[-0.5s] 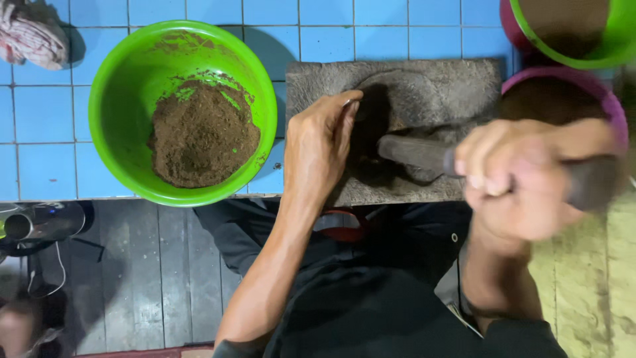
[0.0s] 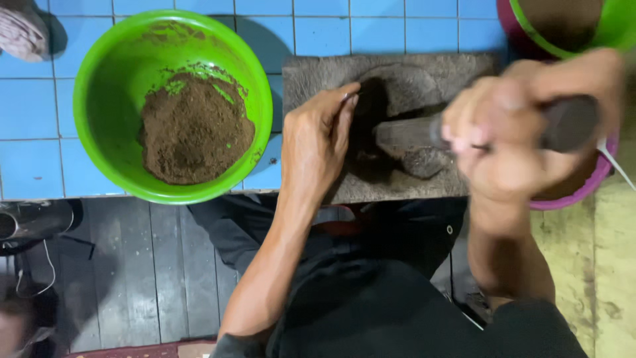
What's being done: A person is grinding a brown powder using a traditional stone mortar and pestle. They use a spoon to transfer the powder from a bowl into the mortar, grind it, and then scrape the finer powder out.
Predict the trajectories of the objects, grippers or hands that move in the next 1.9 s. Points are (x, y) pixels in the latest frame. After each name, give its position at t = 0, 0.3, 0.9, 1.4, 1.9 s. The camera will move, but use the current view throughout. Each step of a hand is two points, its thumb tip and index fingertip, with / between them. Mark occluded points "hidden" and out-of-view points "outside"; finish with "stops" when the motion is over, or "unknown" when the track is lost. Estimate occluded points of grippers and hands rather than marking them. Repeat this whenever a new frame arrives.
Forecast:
long dark pestle: (437, 131) (454, 136) (423, 123) (437, 141) (454, 165)
right hand: (491, 91)/(501, 95) (498, 123)/(534, 114) (461, 79)/(465, 103) (510, 125)/(496, 157) (508, 167)/(508, 193)

